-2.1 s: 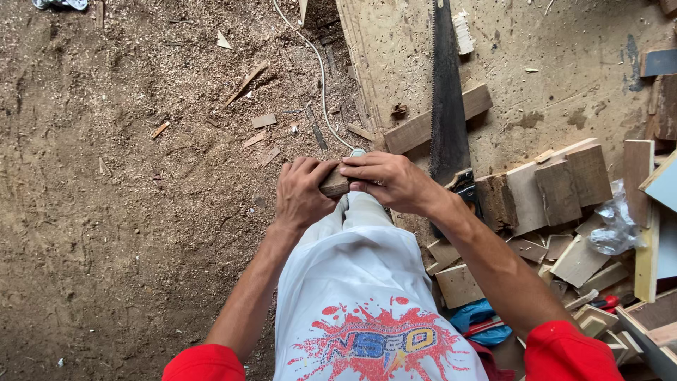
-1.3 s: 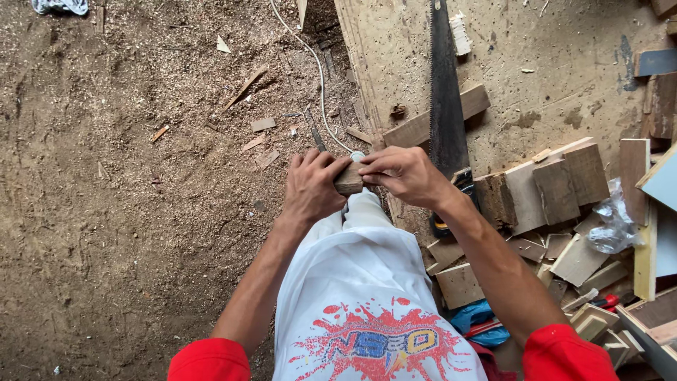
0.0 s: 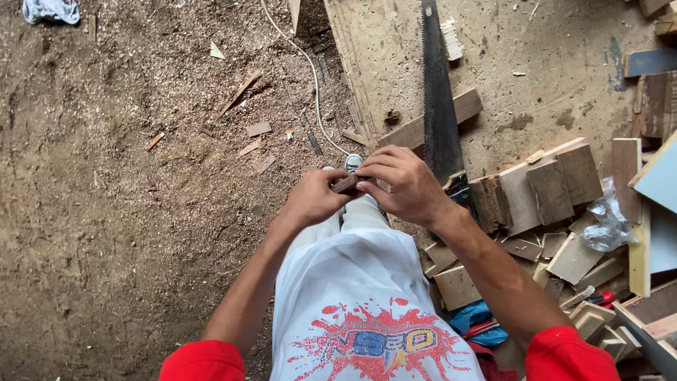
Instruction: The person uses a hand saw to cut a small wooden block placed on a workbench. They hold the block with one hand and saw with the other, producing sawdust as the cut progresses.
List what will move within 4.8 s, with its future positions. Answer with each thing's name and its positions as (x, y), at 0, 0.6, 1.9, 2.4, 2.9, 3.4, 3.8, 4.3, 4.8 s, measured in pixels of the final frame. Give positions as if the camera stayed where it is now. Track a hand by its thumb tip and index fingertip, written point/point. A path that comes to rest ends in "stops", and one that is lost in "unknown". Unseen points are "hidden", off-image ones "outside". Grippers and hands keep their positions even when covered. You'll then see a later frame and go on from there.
short wooden block: (345, 184) (345, 160) (387, 146) (402, 131) (368, 140) (377, 141) (373, 140) (352, 144) (354, 138)
hand saw with black and yellow handle: (440, 123) (440, 123) (440, 123) (435, 134) (401, 138) (407, 135) (411, 141) (502, 146) (444, 140)
left hand: (359, 194)/(351, 181) (354, 172)/(347, 155) (403, 139)/(393, 117) (392, 157)/(394, 110) (364, 161)/(360, 121) (363, 162)/(363, 115) (363, 161)/(354, 125) (352, 154)/(332, 135) (355, 148)/(338, 127)
right hand: (359, 188)/(358, 173) (411, 148)/(407, 152) (438, 204)/(491, 181) (453, 203)/(479, 185) (455, 206)/(467, 186) (459, 209)/(472, 191) (463, 206)/(479, 197) (518, 268)/(567, 226) (479, 239)/(505, 213)

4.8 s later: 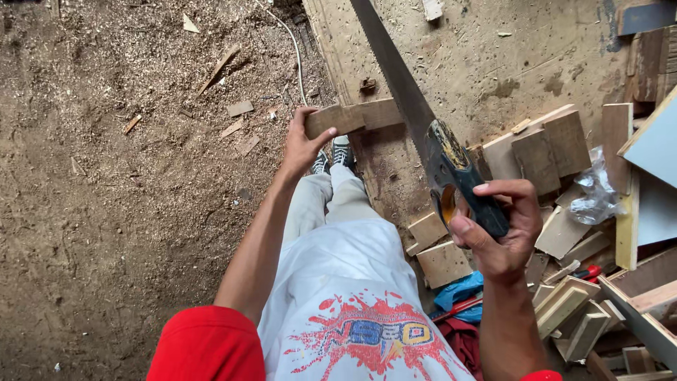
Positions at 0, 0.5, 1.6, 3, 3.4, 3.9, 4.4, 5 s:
short wooden block: (334, 122) (339, 125) (333, 125) (315, 134) (317, 136) (325, 135) (320, 130) (321, 131)
longer brown wooden plank: (366, 115) (366, 115) (366, 115) (366, 115) (366, 115) (366, 115) (313, 139) (312, 136)
hand saw with black and yellow handle: (421, 119) (426, 117) (393, 133) (345, 159) (366, 151) (377, 148) (367, 161) (363, 159)
left hand: (336, 133)/(317, 111) (333, 153)/(326, 107) (336, 123)/(316, 114) (315, 128)/(295, 130) (322, 138)/(304, 114) (323, 165)/(317, 134) (318, 155)/(318, 155) (324, 149)/(320, 131)
right hand: (458, 220)/(484, 192) (460, 216)/(484, 192) (420, 218)/(429, 203) (386, 233)/(389, 219) (413, 233)/(424, 213) (426, 236)/(437, 215) (411, 237)/(418, 220) (397, 225)/(399, 211)

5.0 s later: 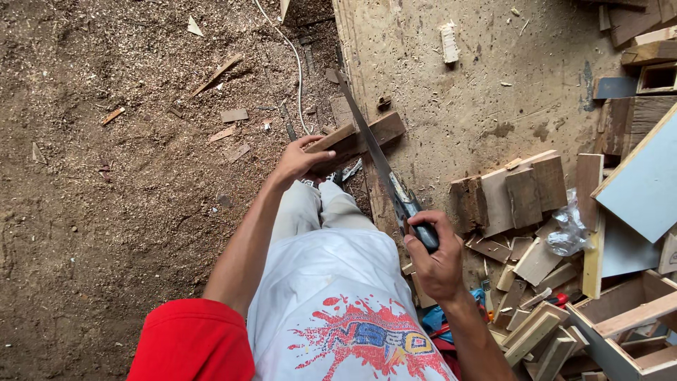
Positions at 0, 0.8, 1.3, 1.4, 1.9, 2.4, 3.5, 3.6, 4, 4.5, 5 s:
short wooden block: (330, 140) (339, 111) (316, 120) (316, 118) (358, 136) (371, 186) (381, 141) (383, 141) (373, 144) (363, 149) (346, 142)
longer brown wooden plank: (362, 140) (406, 126) stops
hand saw with black and yellow handle: (383, 169) (411, 154) (465, 142) (460, 143) (461, 143) (476, 146) (476, 145) (478, 145) (462, 146) (419, 134) (437, 141)
left hand: (333, 157)/(327, 139) (342, 131)/(329, 108) (338, 133)/(330, 133) (334, 135)/(318, 131) (359, 160)/(344, 134) (348, 186)/(366, 164) (370, 165)/(401, 116) (377, 167)/(389, 117) (356, 162)/(374, 127) (355, 144)/(344, 129) (331, 141)/(331, 131)
right hand: (410, 235)/(415, 222) (440, 246)/(451, 235) (475, 241)/(495, 230) (474, 242)/(493, 231) (475, 241)/(493, 228) (483, 244)/(504, 231) (485, 242)/(504, 225) (482, 241)/(503, 225) (468, 239)/(488, 221) (438, 229)/(451, 211) (448, 232)/(466, 214)

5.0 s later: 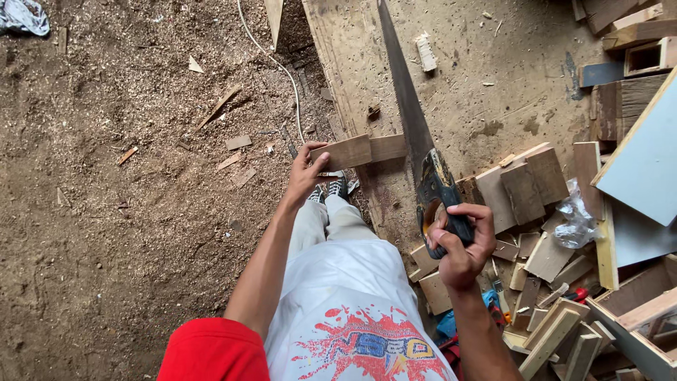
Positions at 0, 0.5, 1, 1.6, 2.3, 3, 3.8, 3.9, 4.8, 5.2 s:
short wooden block: (341, 155) (344, 158) (341, 158) (333, 156) (338, 158) (354, 155) stops
hand saw with black and yellow handle: (420, 143) (403, 160) (400, 160) (374, 172) (375, 179) (350, 153) (347, 163) (349, 161) (340, 146) (362, 186)
left hand: (326, 154)/(326, 145) (345, 182)/(331, 150) (335, 181)/(330, 149) (332, 179)/(325, 147) (338, 174)/(323, 152) (347, 164)/(333, 151) (353, 176)/(335, 151) (356, 176)/(334, 149) (349, 177)/(332, 154) (346, 170)/(333, 156)
right hand: (440, 229)/(455, 209) (433, 240)/(444, 221) (429, 243)/(439, 224) (406, 247)/(407, 231) (407, 248)/(419, 211) (380, 174)/(387, 166) (379, 181)/(386, 171) (373, 184)/(381, 173) (369, 181)/(379, 164) (406, 234)/(416, 206)

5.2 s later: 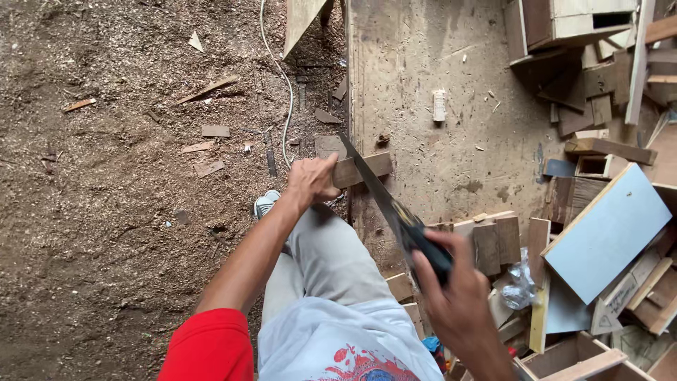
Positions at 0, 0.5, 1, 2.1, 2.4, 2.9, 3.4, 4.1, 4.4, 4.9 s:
hand saw with black and yellow handle: (386, 203) (373, 172) (365, 164) (415, 229) (364, 168) (388, 189) (421, 214) (366, 165) (374, 189) (359, 169)
right hand: (422, 256)/(433, 233) (404, 195)/(415, 185) (393, 180)/(403, 169) (484, 279)/(493, 251) (391, 180)/(400, 169) (423, 207)/(433, 191) (469, 253)/(480, 236) (387, 177)/(393, 168) (391, 206)/(402, 191) (382, 186)/(390, 177)

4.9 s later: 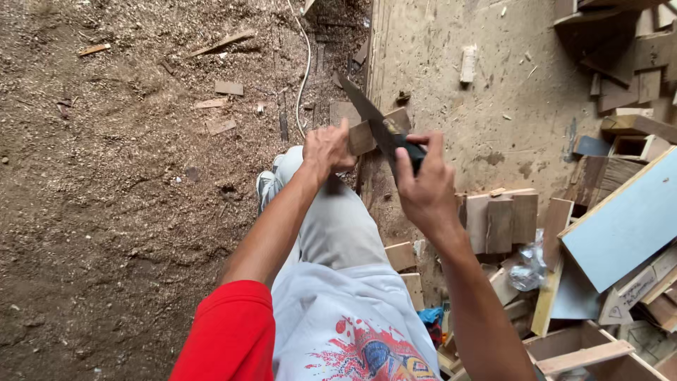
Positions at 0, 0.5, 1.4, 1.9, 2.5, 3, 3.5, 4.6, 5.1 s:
short wooden block: (357, 140) (360, 142) (364, 139) (367, 131) (370, 140) (416, 166) (462, 124) stops
longer brown wooden plank: (387, 124) (387, 124) (387, 124) (387, 124) (387, 124) (387, 124) (387, 124) (408, 149) (385, 126)
hand saw with black and yellow handle: (381, 129) (433, 187) (430, 171) (459, 201) (414, 150) (514, 174) (516, 152) stops
left hand: (346, 155)/(337, 136) (350, 162)/(340, 131) (346, 160)/(337, 136) (346, 157)/(337, 135) (344, 154)/(337, 128) (381, 183)/(381, 152) (401, 142)/(422, 100) (377, 174)/(376, 143) (379, 156)/(359, 137)
right hand: (405, 150)/(415, 142) (472, 231)/(487, 204) (467, 198)/(480, 181) (525, 248)/(536, 224) (451, 165)/(464, 152) (558, 236)/(581, 222) (561, 223)/(582, 205) (550, 212)/(571, 196) (546, 213)/(566, 197)

